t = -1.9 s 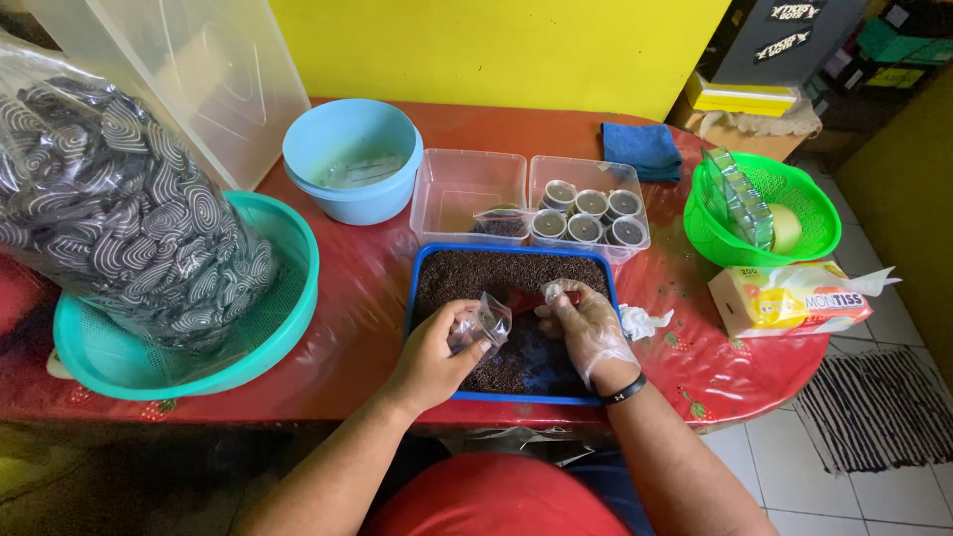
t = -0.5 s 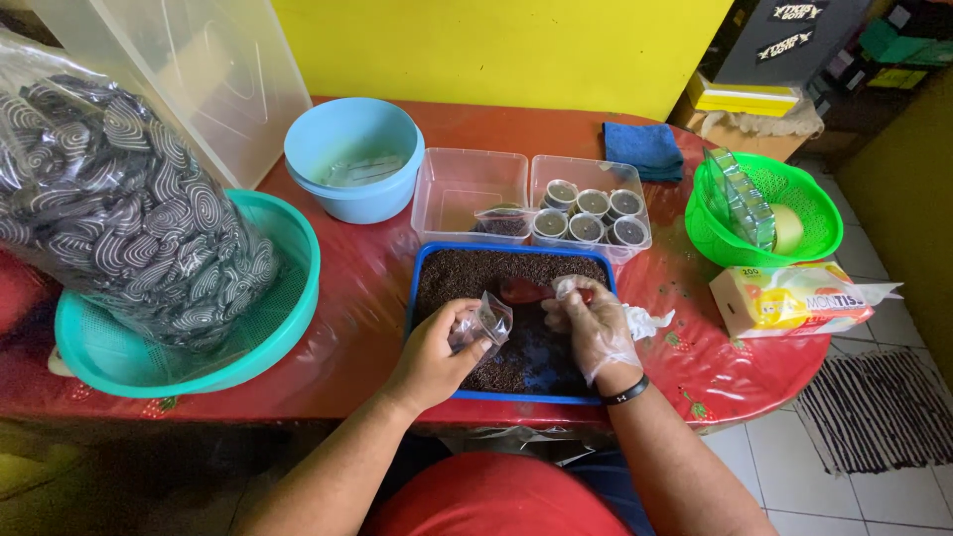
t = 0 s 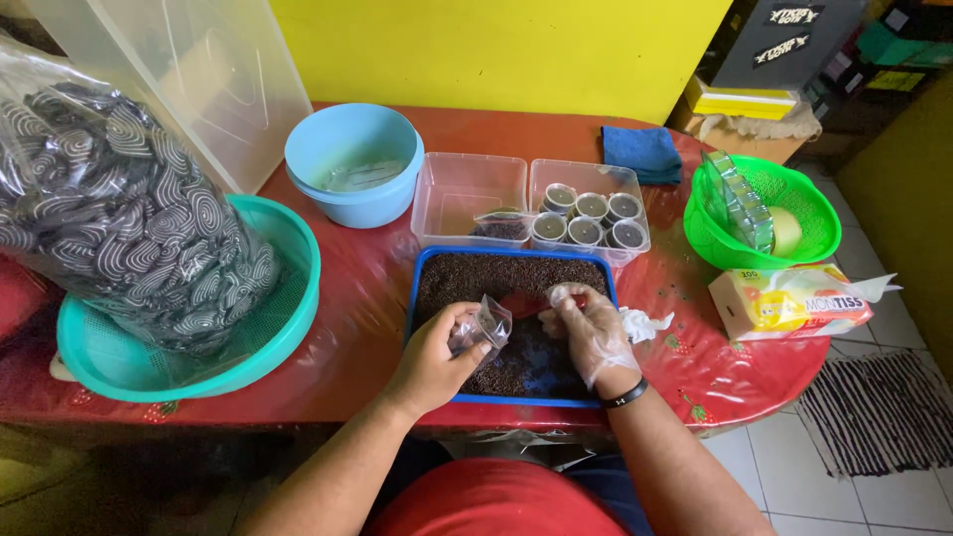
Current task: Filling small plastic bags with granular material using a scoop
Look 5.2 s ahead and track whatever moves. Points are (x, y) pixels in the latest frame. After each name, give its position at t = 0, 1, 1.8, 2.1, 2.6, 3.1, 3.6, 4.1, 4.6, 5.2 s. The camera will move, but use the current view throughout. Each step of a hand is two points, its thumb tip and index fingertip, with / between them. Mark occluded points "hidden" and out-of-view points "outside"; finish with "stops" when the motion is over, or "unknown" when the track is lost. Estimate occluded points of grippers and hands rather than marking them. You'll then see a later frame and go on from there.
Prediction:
red plastic scoop: (533, 311) (535, 292) (531, 314) (536, 296) (537, 299) (531, 311) (535, 296) (529, 323) (534, 304) (539, 292)
right hand: (555, 297)/(551, 298) (574, 303)/(568, 303) (549, 298)/(545, 297) (563, 292)/(558, 290) (567, 297)/(564, 298) (551, 300)/(548, 300) (573, 308)/(567, 309) (552, 306)/(548, 305) (557, 297)/(550, 298) (570, 302)/(567, 301)

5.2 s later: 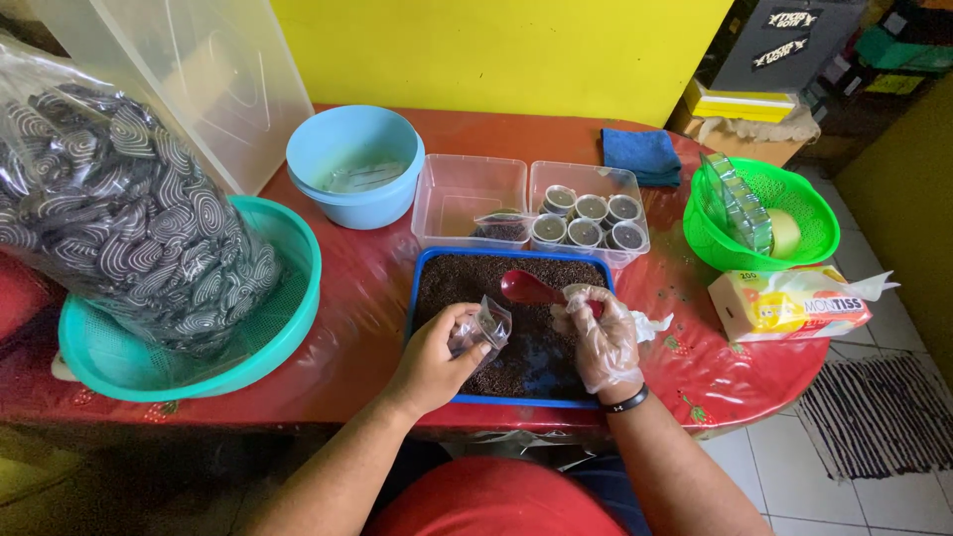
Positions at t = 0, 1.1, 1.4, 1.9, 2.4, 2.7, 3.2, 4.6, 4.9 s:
red plastic scoop: (539, 292) (541, 293) (541, 294) (530, 321) (536, 300) (539, 296) (529, 324) (539, 318) (541, 324)
right hand: (570, 302)/(567, 301) (569, 296)/(563, 297) (575, 296)/(570, 296) (552, 306)/(545, 306) (566, 297)/(560, 294) (581, 307)/(573, 306) (551, 310)/(545, 311) (572, 299)/(562, 305) (557, 315)/(551, 313)

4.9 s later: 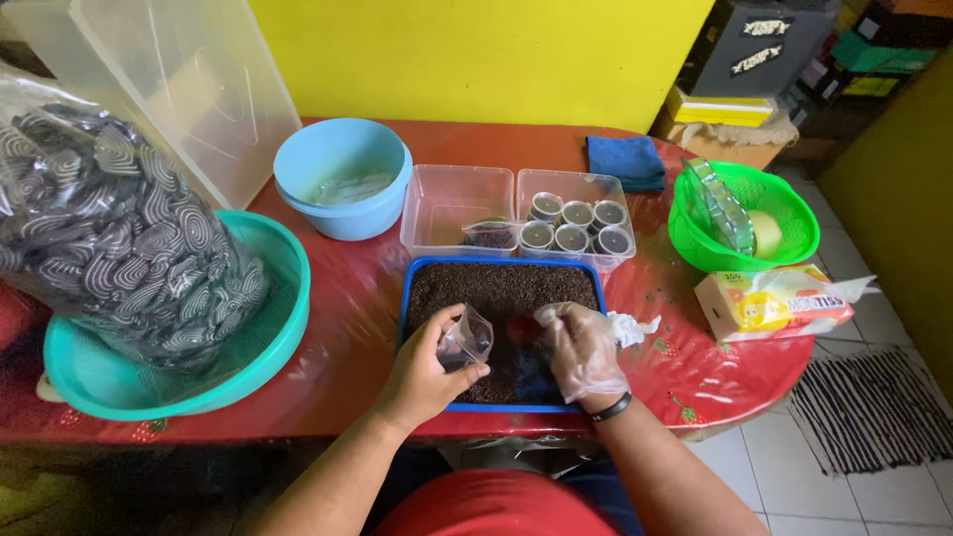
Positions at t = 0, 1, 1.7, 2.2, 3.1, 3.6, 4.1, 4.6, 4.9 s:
red plastic scoop: (530, 328) (508, 319) (507, 326) (520, 317) (508, 322) (510, 338) (522, 291) (509, 352) (521, 344)
left hand: (486, 366)/(459, 308) (467, 351)/(445, 306) (469, 348)/(445, 307) (473, 352)/(446, 306) (470, 348)/(447, 306) (475, 351)/(449, 306) stops
right hand: (546, 318)/(540, 317) (518, 319)/(512, 316) (514, 328)/(507, 324) (537, 314)/(532, 309) (517, 320)/(512, 316) (526, 324)/(516, 323) (546, 299)/(542, 295) (525, 352)/(514, 345) (542, 335)/(537, 329)

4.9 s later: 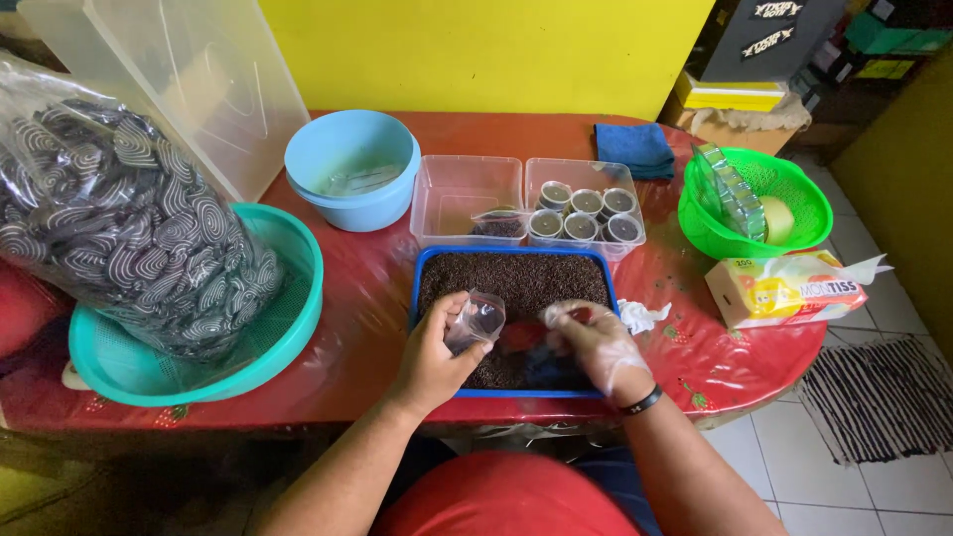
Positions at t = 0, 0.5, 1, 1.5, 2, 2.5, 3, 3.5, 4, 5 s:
red plastic scoop: (532, 333) (549, 286) (531, 357) (563, 290) (531, 329) (543, 326) (553, 306) (520, 357) (538, 293) (525, 339)
right hand: (552, 324)/(547, 319) (577, 289)/(569, 287) (548, 351)/(537, 346) (590, 282)/(582, 286) (548, 330)/(544, 330) (567, 317)/(560, 315) (572, 311)/(565, 310) (529, 355)/(522, 353) (570, 304)/(561, 302) (543, 334)/(538, 328)

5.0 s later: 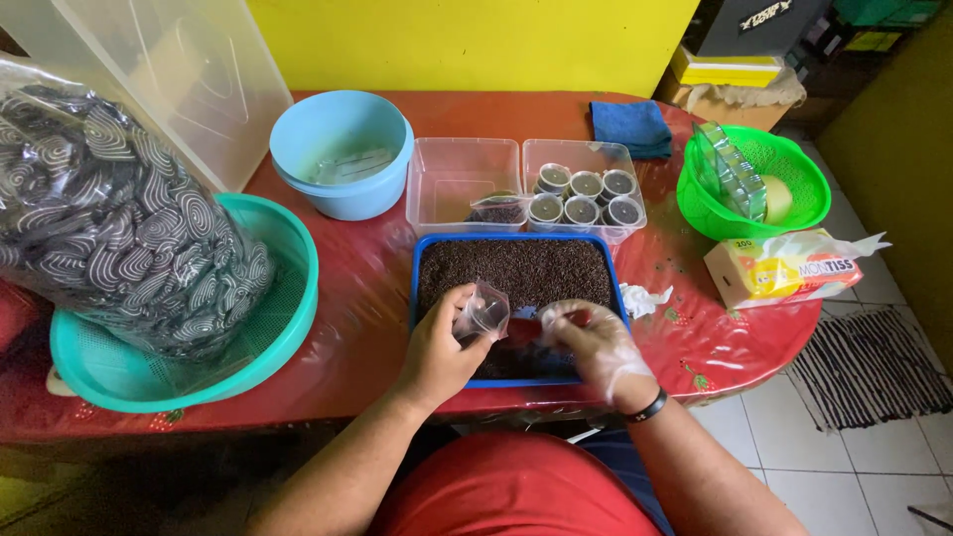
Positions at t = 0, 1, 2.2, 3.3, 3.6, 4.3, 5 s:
red plastic scoop: (530, 329) (535, 309) (550, 298) (554, 275) (540, 304) (525, 305) (546, 274)
right hand: (549, 324)/(542, 318) (548, 320)/(540, 310) (559, 301)/(558, 295) (579, 284)/(568, 286) (554, 306)/(550, 301) (539, 309)/(529, 303) (568, 287)/(563, 282)

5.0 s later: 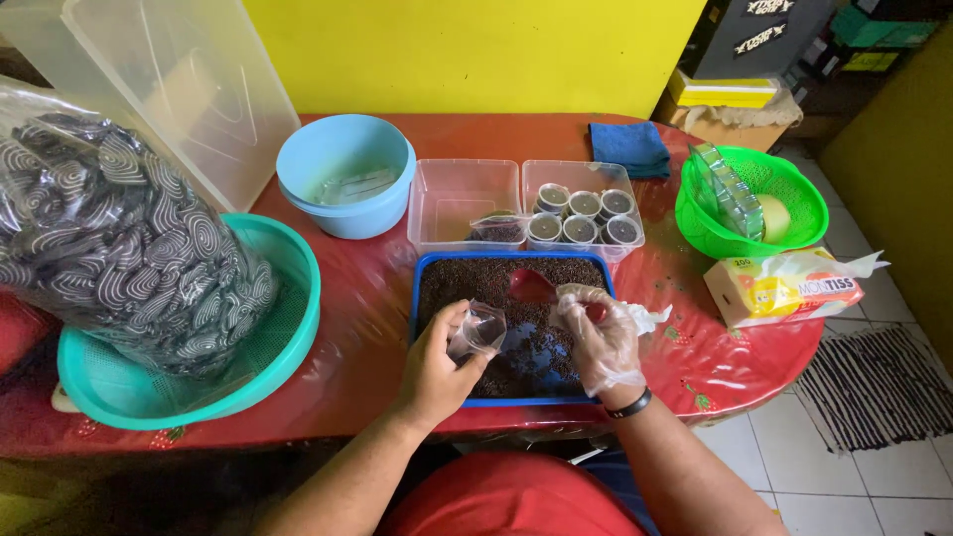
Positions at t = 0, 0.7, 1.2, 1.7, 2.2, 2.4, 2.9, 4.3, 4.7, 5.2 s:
red plastic scoop: (543, 292) (514, 326) (540, 297) (532, 307) (516, 318) (520, 320) (539, 297) (538, 306) stops
right hand: (565, 304)/(560, 300) (524, 334)/(515, 327) (568, 308)/(561, 304) (544, 312)/(540, 304) (524, 324)/(519, 315) (529, 322)/(522, 316) (562, 305)/(558, 299) (557, 310)/(552, 305) (554, 312)/(550, 309) (547, 316)/(543, 313)

